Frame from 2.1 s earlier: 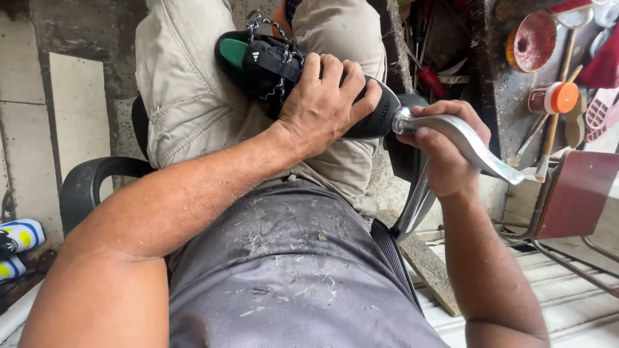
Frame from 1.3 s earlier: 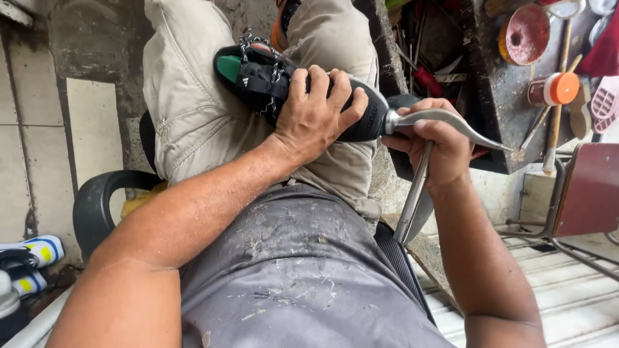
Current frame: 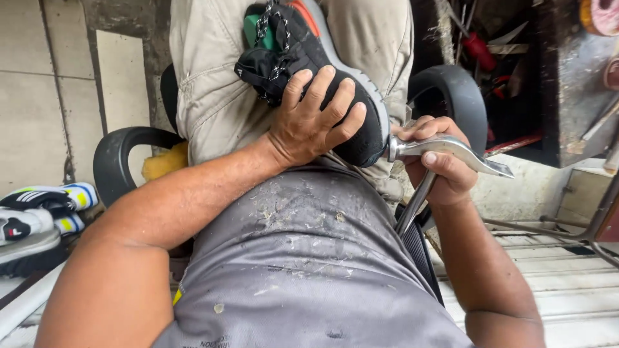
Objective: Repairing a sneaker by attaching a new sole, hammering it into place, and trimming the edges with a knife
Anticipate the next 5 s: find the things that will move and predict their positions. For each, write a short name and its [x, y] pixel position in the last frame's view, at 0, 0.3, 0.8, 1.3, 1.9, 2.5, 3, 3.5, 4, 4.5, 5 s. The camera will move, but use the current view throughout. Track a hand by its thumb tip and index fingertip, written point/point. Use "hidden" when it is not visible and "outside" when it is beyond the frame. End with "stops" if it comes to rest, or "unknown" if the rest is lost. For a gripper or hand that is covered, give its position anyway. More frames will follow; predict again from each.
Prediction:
black sneaker with gray and orange sole: [317, 82] [311, 77] [304, 78] [298, 77] [290, 76] [295, 74] [298, 77] [301, 72] [303, 72] [295, 74] [281, 69]
steel cobbler's hammer: [437, 155] [420, 170] [414, 136] [407, 133] [377, 176] [339, 215] [330, 229] [329, 218] [359, 182] [365, 166] [416, 165]
left hand: [340, 104]/[364, 106] [336, 110]/[353, 116] [335, 125]/[343, 130] [326, 129]/[335, 135] [320, 130]/[256, 103] [334, 103]/[263, 84] [332, 100]/[265, 85] [340, 95]/[264, 80] [335, 100]/[264, 81] [357, 181]/[263, 95] [314, 154]/[262, 77]
right hand: [427, 157]/[422, 135] [400, 172]/[402, 152] [404, 140]/[394, 122] [391, 145]/[383, 126] [350, 187]/[352, 161] [317, 207]/[322, 192] [307, 213]/[314, 199] [306, 199]/[310, 186] [336, 181]/[336, 163] [340, 172]/[335, 153] [397, 180]/[386, 159]

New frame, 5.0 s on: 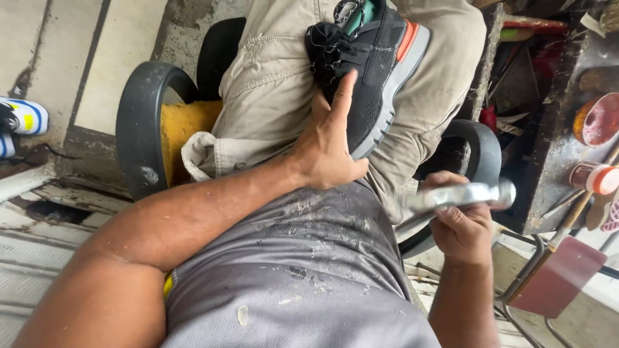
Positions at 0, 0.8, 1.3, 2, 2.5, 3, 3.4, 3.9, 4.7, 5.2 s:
steel cobbler's hammer: [457, 196] [407, 184] [383, 183] [415, 173] [429, 150] [431, 128] [435, 127] [444, 113] [437, 117] [438, 130]
left hand: [362, 159]/[350, 72] [358, 159]/[357, 112] [353, 161]/[355, 114] [352, 160]/[356, 109] [368, 160]/[362, 80] stops
right hand: [434, 204]/[429, 183] [383, 190]/[383, 169] [356, 175]/[360, 164] [380, 169]/[382, 153] [395, 144]/[396, 133] [392, 126]/[393, 113] [393, 123]/[399, 109] [401, 109]/[406, 97] [389, 123]/[390, 104] [386, 138]/[385, 122]

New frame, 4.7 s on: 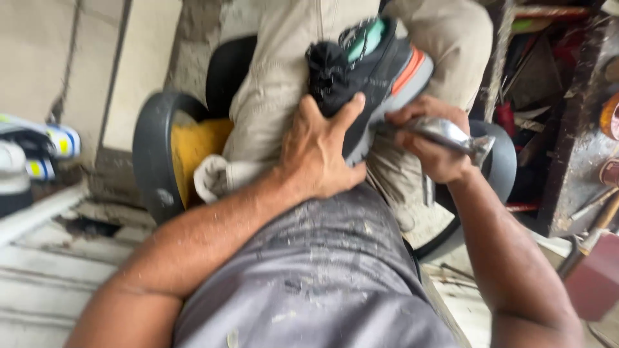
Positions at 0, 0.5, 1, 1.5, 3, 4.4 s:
black sneaker with gray and orange sole: [369, 82] [375, 89] [373, 82] [368, 90] [363, 95] [414, 94]
steel cobbler's hammer: [437, 135] [437, 150] [410, 180] [391, 209] [485, 89] [431, 209]
left hand: [361, 166]/[362, 95] [360, 168]/[363, 98] [361, 166]/[361, 96] [346, 180]/[356, 120] [341, 190]/[352, 122] [382, 171]/[432, 10]
right hand: [392, 138]/[393, 119] [388, 155]/[388, 137] [367, 180]/[368, 161] [356, 194]/[365, 181] [431, 86]/[434, 73] [428, 162]/[534, 51]

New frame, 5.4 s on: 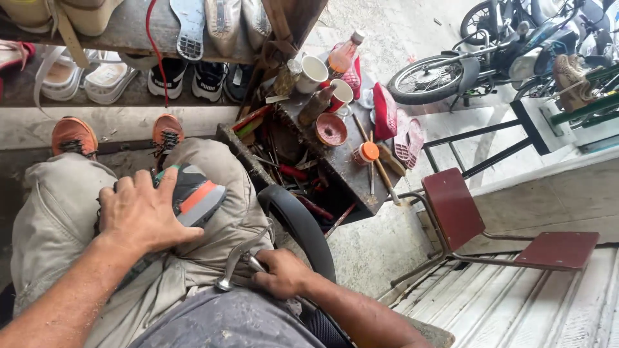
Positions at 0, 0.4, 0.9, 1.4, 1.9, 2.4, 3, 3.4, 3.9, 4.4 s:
black sneaker with gray and orange sole: [169, 208] [172, 209] [162, 217] [161, 218] [159, 215] [151, 226] [176, 199] [177, 203] [182, 205] [184, 256]
steel cobbler's hammer: [247, 257] [282, 224] [236, 222] [209, 232] [210, 228] [242, 191] [287, 212] [274, 226] [286, 198] [294, 267]
left hand: [203, 235]/[172, 172] [205, 228]/[168, 171] [203, 231]/[178, 171] [198, 220]/[178, 174] [188, 214]/[173, 185] [187, 234]/[172, 184] [206, 208]/[217, 172] [229, 235]/[219, 164] [228, 236]/[217, 169] [223, 274]/[205, 244]
right hand: [257, 277]/[266, 271] [262, 237]/[264, 208] [231, 226]/[230, 203] [202, 235]/[203, 218] [202, 224]/[199, 211] [233, 192]/[235, 181] [277, 208]/[277, 193] [256, 223]/[260, 212] [269, 204]/[268, 191] [276, 277]/[275, 262]

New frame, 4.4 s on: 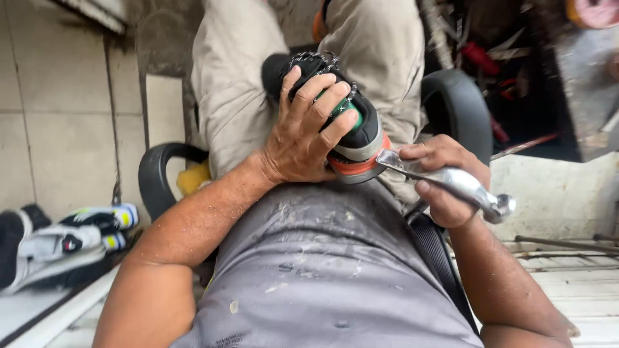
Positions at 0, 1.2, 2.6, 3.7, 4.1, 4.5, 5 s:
black sneaker with gray and orange sole: [329, 114] [326, 115] [278, 113] [292, 62] [282, 50] [286, 53] [297, 53]
steel cobbler's hammer: [450, 181] [379, 237] [371, 128] [411, 53] [433, 39] outside outside
left hand: [359, 151]/[352, 109] [341, 136]/[350, 132] [309, 224]/[262, 121] [296, 102]/[267, 35] [278, 95]/[243, 39] [282, 100]/[251, 32] [290, 103]/[264, 32]
right hand: [417, 180]/[422, 163] [354, 215]/[364, 212] [368, 154]/[366, 139] [410, 90]/[407, 85] [428, 70]/[419, 74] [458, 23]/[451, 35] [410, 17]/[415, 14]

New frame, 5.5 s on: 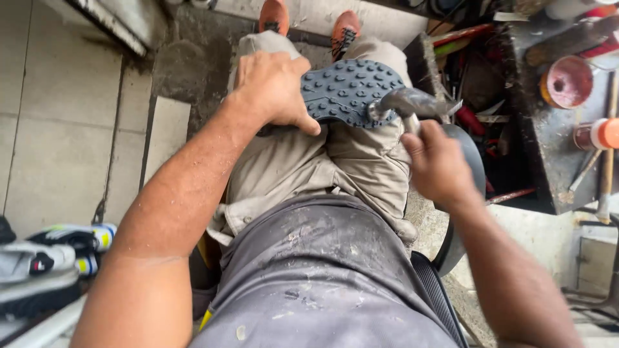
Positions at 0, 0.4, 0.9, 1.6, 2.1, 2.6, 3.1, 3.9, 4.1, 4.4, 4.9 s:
black sneaker with gray and orange sole: [324, 95] [323, 92] [323, 97] [320, 97] [330, 94] [328, 56] [304, 30] [355, 5] [362, 13] [355, 15] [361, 8]
steel cobbler's hammer: [411, 108] [467, 90] [385, 101] [345, 79] [481, 116] [488, 158] [503, 173] hidden hidden hidden hidden
left hand: [321, 132]/[296, 78] [322, 136]/[294, 83] [328, 135]/[307, 69] [301, 140]/[250, 64] [323, 142]/[327, 55] [330, 74]/[334, 12] [281, 47]/[303, 24] [267, 10]/[263, 9] [286, 17]/[274, 14] [301, 57]/[277, 12] [311, 41]/[281, 6]
right hand: [410, 134]/[414, 140] [448, 118]/[443, 129] [399, 122]/[399, 117] [361, 105]/[378, 122] [471, 138]/[487, 146] [494, 177]/[503, 164] [388, 106]/[413, 52] outside outside outside outside

